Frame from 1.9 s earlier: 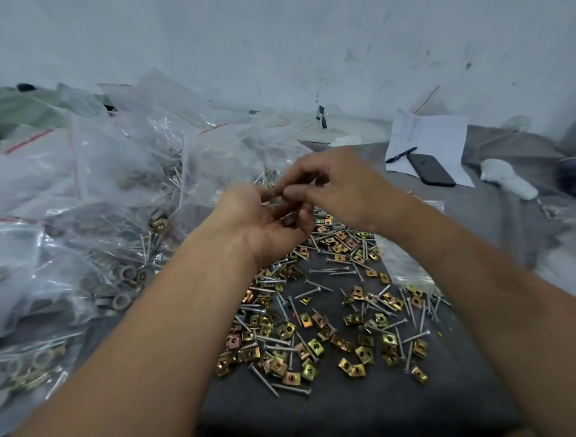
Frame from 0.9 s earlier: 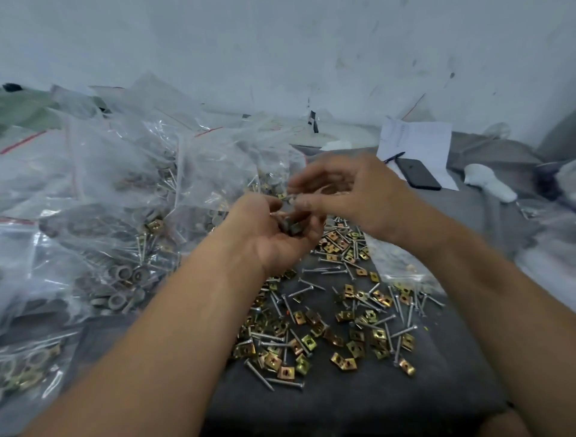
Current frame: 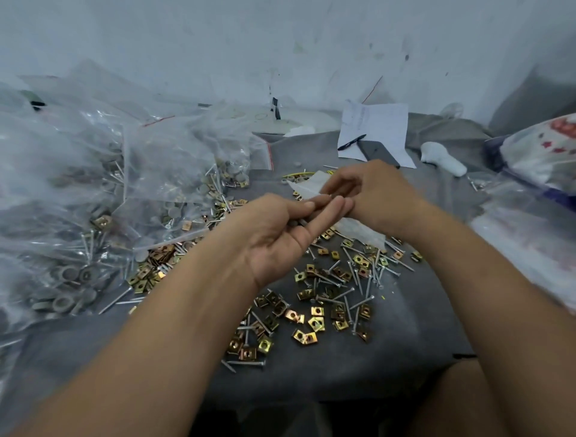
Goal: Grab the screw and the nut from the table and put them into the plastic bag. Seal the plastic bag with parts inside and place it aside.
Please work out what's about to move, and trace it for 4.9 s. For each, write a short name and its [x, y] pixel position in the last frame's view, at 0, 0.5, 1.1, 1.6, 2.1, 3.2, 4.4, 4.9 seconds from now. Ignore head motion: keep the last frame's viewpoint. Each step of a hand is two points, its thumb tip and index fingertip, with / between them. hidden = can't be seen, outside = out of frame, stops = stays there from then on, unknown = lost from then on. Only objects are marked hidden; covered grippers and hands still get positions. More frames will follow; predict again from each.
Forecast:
large clear zip bag: [340, 216] [336, 222] [328, 201] [350, 193] [360, 165] [356, 95] [345, 127] [357, 137]
handful of small fasteners: hidden hidden [308, 205] [328, 206] [362, 208] [343, 224] [327, 243] [335, 241]
left hand: [318, 213]/[338, 207] [305, 217]/[316, 211] [303, 168]/[309, 178] [301, 147]/[315, 156] [286, 169]/[305, 114] [263, 52]/[256, 57] [276, 80]/[274, 85] [277, 82]/[273, 84]
right hand: [331, 212]/[325, 200] [318, 207]/[313, 193] [329, 169]/[330, 162] [331, 156]/[331, 150] [354, 136]/[354, 133] [412, 69]/[405, 64] [369, 94]/[360, 93] [365, 92]/[365, 91]

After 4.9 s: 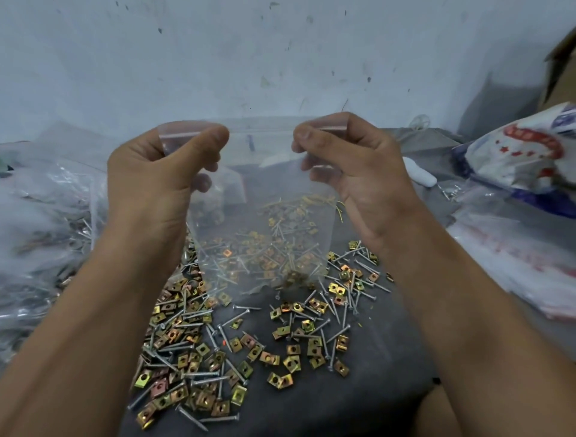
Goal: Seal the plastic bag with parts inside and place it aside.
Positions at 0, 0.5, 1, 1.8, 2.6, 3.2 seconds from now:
large clear zip bag: [261, 207] [263, 205] [267, 208] [263, 213] [259, 226] [251, 213]
handful of small fasteners: [295, 280] [293, 279] [285, 284] [276, 289] [274, 294] [269, 295]
left hand: [219, 137]/[217, 139] [222, 135]/[218, 139] [226, 142]/[224, 148] [194, 145]/[190, 143] [226, 164]/[222, 156] [215, 153]/[210, 151]
right hand: [303, 137]/[303, 136] [306, 135]/[301, 134] [300, 133]/[291, 136] [302, 137]/[298, 136] [260, 164]/[266, 162] [271, 144]/[277, 141]

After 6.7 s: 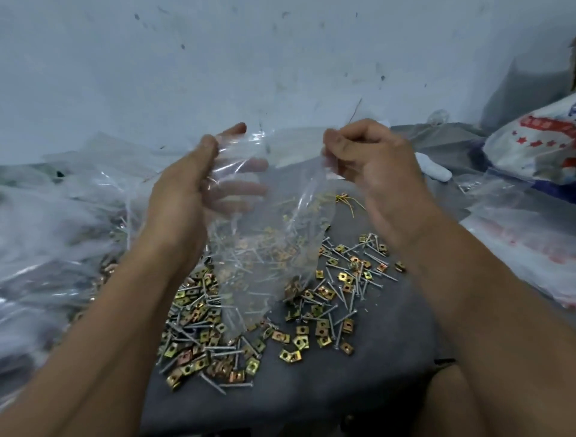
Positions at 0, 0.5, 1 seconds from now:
large clear zip bag: [270, 225] [277, 187] [252, 172]
left hand: [207, 141]/[243, 138] [234, 186]/[259, 192] unknown

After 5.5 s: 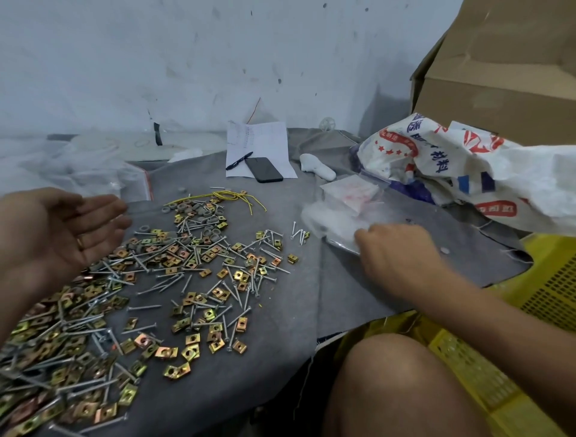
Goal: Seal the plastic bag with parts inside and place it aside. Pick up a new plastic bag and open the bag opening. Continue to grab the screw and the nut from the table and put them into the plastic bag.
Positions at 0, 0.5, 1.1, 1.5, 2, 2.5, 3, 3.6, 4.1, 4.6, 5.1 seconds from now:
small zip bag with red strip: [340, 225] [337, 247] [337, 274] [130, 199] [109, 222] [145, 218] [144, 212] [134, 224] [136, 224] [143, 225] [148, 228]
stack of empty plastic bags: [342, 225] [326, 235] [301, 241] stops
brass clip nut: hidden hidden hidden hidden hidden hidden hidden [191, 299] [179, 258] [165, 211] [139, 218]
left hand: [79, 198]/[108, 201] [80, 204]/[113, 205] [88, 201]/[122, 204] [125, 173]/[140, 193] [91, 223]/[71, 177] [107, 204]/[125, 208] [111, 197]/[123, 200] [90, 212]/[107, 219] [89, 213]/[104, 218] [108, 212]/[122, 219] [123, 217]/[129, 225]
right hand: [365, 247]/[366, 247] [336, 283]/[343, 258] [327, 274]/[324, 273] [127, 198]/[129, 185] [124, 206]/[115, 189] [174, 203]/[199, 211] [173, 209]/[181, 224] [185, 293]/[189, 288] [182, 306]/[183, 297] [172, 213]/[178, 201] [139, 215]/[148, 201]

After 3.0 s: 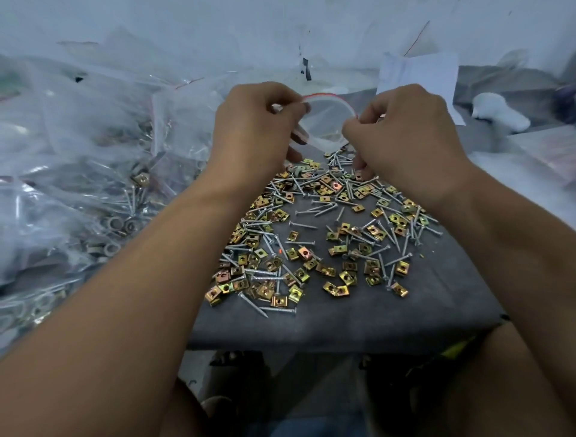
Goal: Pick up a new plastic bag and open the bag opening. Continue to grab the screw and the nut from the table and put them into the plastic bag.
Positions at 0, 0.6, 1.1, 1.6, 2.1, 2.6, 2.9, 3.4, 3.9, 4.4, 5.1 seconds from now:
small zip bag with red strip: [324, 128] [305, 143] [307, 143] [316, 144] [321, 148] [301, 131] [300, 130] [302, 131] [318, 136] [319, 138] [301, 127]
brass clip nut: hidden [346, 229] [346, 183] [347, 127] [321, 132] hidden hidden hidden hidden hidden hidden
brass clip nut: [332, 236] [332, 236] [332, 236] [332, 236] [332, 236] [332, 236] [334, 250] [321, 229] [352, 106] [330, 119] hidden
left hand: [298, 107]/[306, 112] [273, 125]/[284, 134] [272, 125]/[282, 132] [289, 125]/[299, 135] [301, 132]/[305, 142] [274, 123]/[282, 129] [271, 120]/[281, 126] [273, 120]/[282, 127] [285, 121]/[298, 129] [297, 125]/[311, 130] [270, 118]/[282, 124]
right hand: [355, 127]/[357, 146] [341, 222]/[345, 218] [337, 234]/[340, 224] [356, 129]/[361, 119] [322, 129]/[333, 114] [328, 255]/[322, 242] [335, 253]/[334, 241] [328, 238]/[329, 224] [360, 117]/[358, 119] [334, 128]/[339, 123] [312, 216]/[315, 210]

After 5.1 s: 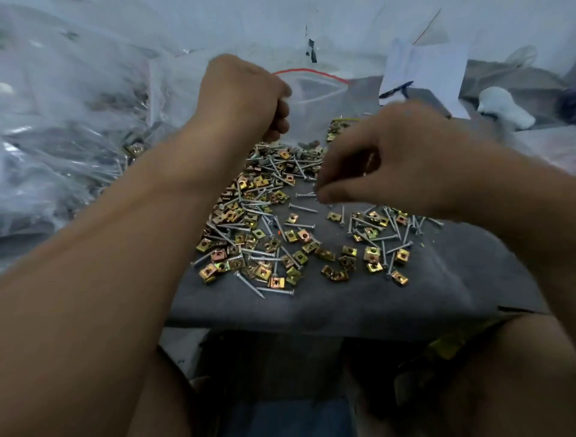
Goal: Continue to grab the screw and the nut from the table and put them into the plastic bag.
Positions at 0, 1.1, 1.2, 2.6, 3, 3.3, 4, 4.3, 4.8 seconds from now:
small zip bag with red strip: [308, 105] [309, 108] [309, 107] [316, 111] [325, 111] [324, 119] [306, 105] stops
brass clip nut: [327, 255] [306, 201] [304, 196] [358, 70] hidden hidden hidden hidden hidden
left hand: [276, 92]/[288, 100] [275, 91]/[288, 98] [275, 90]/[287, 98] [288, 93]/[304, 102] [309, 95]/[317, 102] [307, 98]/[322, 106] [275, 89]/[287, 95] stops
right hand: [316, 196]/[318, 190] [305, 235]/[313, 226] [310, 204]/[310, 191] [359, 81]/[355, 78] [332, 87]/[333, 78] [321, 91]/[326, 81] [337, 199]/[322, 184] [329, 199]/[328, 187] [328, 191]/[330, 185]

